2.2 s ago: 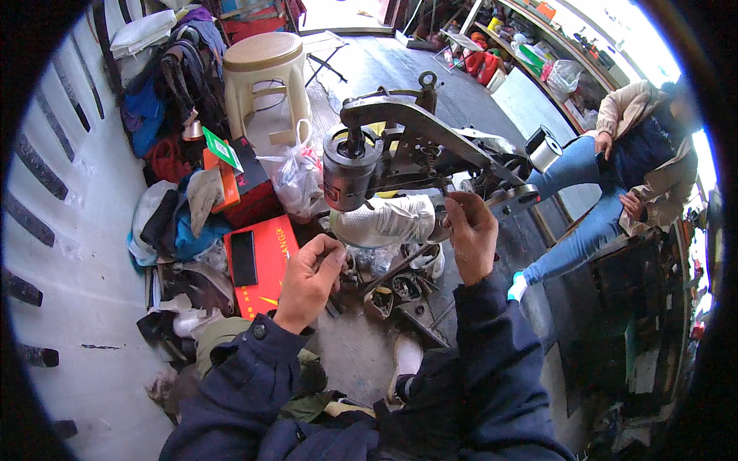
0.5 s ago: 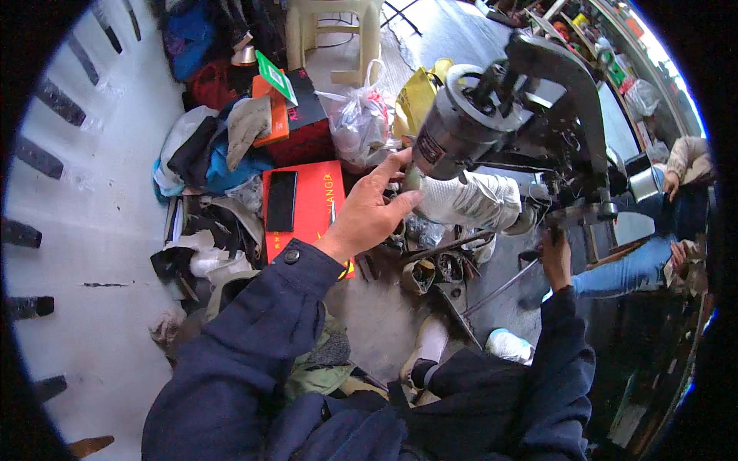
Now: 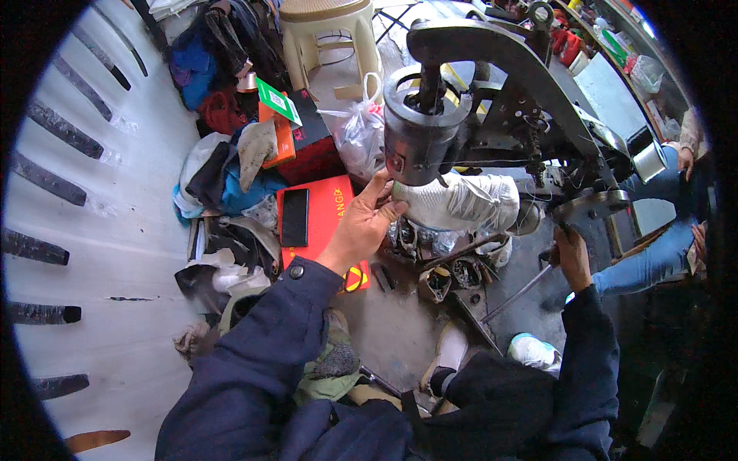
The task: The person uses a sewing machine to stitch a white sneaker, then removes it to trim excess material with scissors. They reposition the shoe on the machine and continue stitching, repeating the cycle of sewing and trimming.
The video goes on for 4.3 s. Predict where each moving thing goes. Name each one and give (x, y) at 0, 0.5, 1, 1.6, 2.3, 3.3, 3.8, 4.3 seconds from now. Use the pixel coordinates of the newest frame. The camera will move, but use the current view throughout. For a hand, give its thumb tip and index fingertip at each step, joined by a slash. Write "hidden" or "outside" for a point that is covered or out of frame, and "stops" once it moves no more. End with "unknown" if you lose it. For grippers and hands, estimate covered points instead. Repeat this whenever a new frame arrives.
left hand: (403, 205)/(405, 166) (402, 206)/(404, 170) (401, 194)/(400, 163) (403, 200)/(394, 175) (412, 206)/(408, 183) (384, 180)/(403, 164) (419, 215)/(405, 160) (433, 209)/(406, 155)
right hand: (557, 228)/(554, 234) (623, 212)/(622, 211) (552, 234)/(554, 226) (550, 231)/(551, 225) (585, 227)/(586, 224) (550, 234)/(554, 219) (616, 216)/(614, 211) (550, 233)/(551, 228)

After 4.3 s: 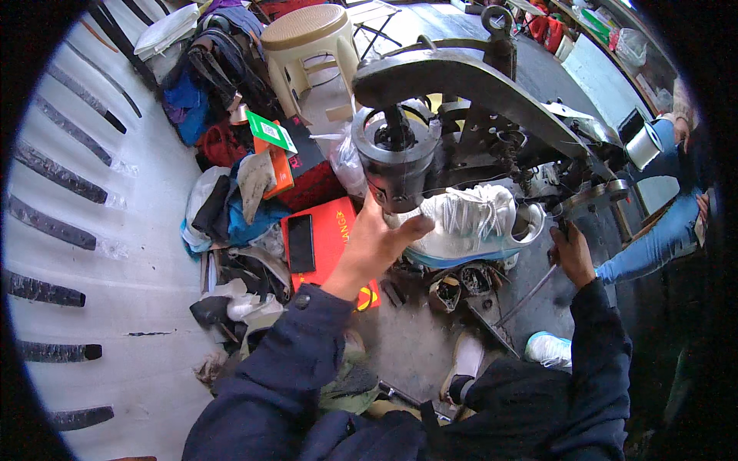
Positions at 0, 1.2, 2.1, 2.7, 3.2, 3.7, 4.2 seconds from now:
left hand: (427, 228)/(397, 175) (426, 234)/(394, 183) (405, 228)/(392, 189) (405, 233)/(399, 205) (438, 228)/(413, 185) (422, 230)/(407, 193) (376, 192)/(378, 166)
right hand: (554, 230)/(554, 225) (618, 204)/(619, 199) (553, 231)/(555, 216) (604, 210)/(606, 203) (552, 229)/(553, 225) (615, 198)/(613, 198) (558, 235)/(560, 226)

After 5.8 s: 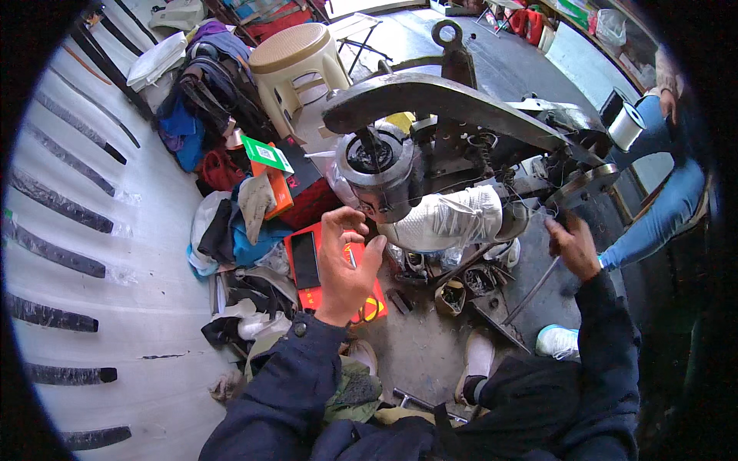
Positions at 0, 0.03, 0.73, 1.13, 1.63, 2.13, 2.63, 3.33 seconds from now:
left hand: (381, 242)/(365, 214) (379, 240)/(361, 211) (403, 240)/(398, 211) (400, 238)/(394, 223) (427, 233)/(394, 195) (417, 240)/(392, 196) (385, 235)/(364, 190) (410, 248)/(393, 202)
right hand: (553, 220)/(553, 223) (560, 214)/(561, 219) (556, 223)/(556, 224) (608, 191)/(607, 192) (550, 221)/(551, 227) (613, 183)/(612, 189) (554, 223)/(553, 221) (616, 185)/(612, 185)

